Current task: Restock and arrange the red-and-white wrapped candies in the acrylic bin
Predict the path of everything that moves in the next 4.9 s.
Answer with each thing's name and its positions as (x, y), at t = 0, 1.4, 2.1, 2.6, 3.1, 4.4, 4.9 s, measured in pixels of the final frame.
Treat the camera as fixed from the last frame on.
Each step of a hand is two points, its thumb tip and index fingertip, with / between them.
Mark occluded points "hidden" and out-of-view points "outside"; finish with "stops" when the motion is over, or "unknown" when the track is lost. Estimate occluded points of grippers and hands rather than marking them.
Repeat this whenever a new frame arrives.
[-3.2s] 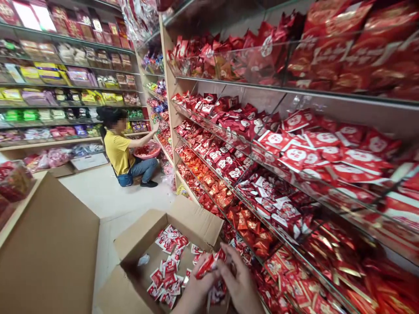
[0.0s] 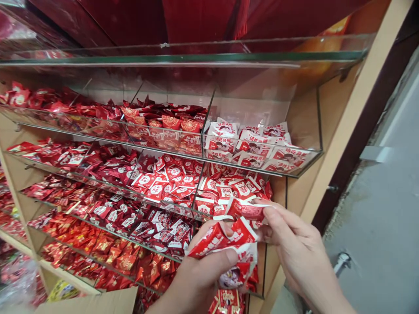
bunch of red-and-white candies: (226, 251) hidden hidden (230, 240) (238, 256) hidden hidden
red-and-white wrapped candy: (249, 210) (261, 116) (251, 130) hidden hidden hidden hidden
red-and-white wrapped candy: hidden hidden hidden (213, 227) (236, 211) (267, 113) (251, 129)
right hand: (265, 216)/(252, 212) (256, 117)/(260, 111) (253, 129)/(258, 128) (222, 218)/(215, 203) (252, 207)/(247, 214) (269, 112)/(275, 105) (253, 128)/(258, 124)

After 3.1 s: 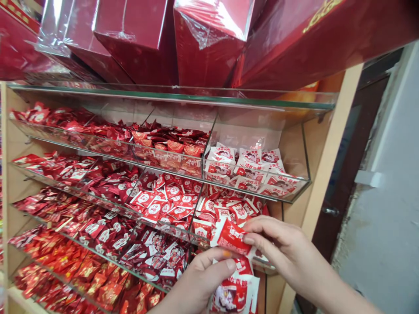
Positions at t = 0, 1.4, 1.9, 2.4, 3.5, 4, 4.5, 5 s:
bunch of red-and-white candies: (234, 288) hidden hidden (220, 259) hidden hidden hidden (223, 284)
red-and-white wrapped candy: (233, 237) (262, 144) (249, 154) hidden hidden hidden hidden hidden
red-and-white wrapped candy: hidden hidden hidden (218, 246) (275, 180) (249, 155) hidden hidden
right hand: (248, 234)/(244, 241) (263, 144)/(269, 138) (251, 154)/(255, 149) (243, 200)/(240, 190) (275, 185)/(266, 178) (254, 154)/(239, 140) (256, 149)/(252, 146) (246, 239)/(244, 251)

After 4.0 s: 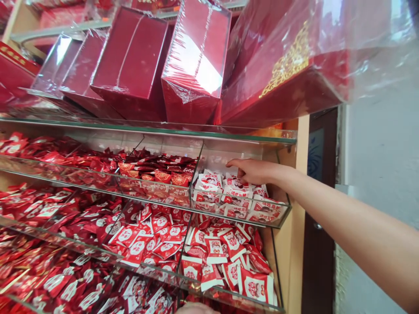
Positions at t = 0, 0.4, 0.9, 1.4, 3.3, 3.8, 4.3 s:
bunch of red-and-white candies: hidden hidden outside (213, 300) (251, 158) hidden hidden
red-and-white wrapped candy: hidden hidden (232, 295) (271, 187) hidden (277, 177) (275, 186)
right hand: (242, 181)/(227, 168) (242, 178)/(239, 174) (240, 282)/(239, 298) (276, 188)/(271, 190) unknown

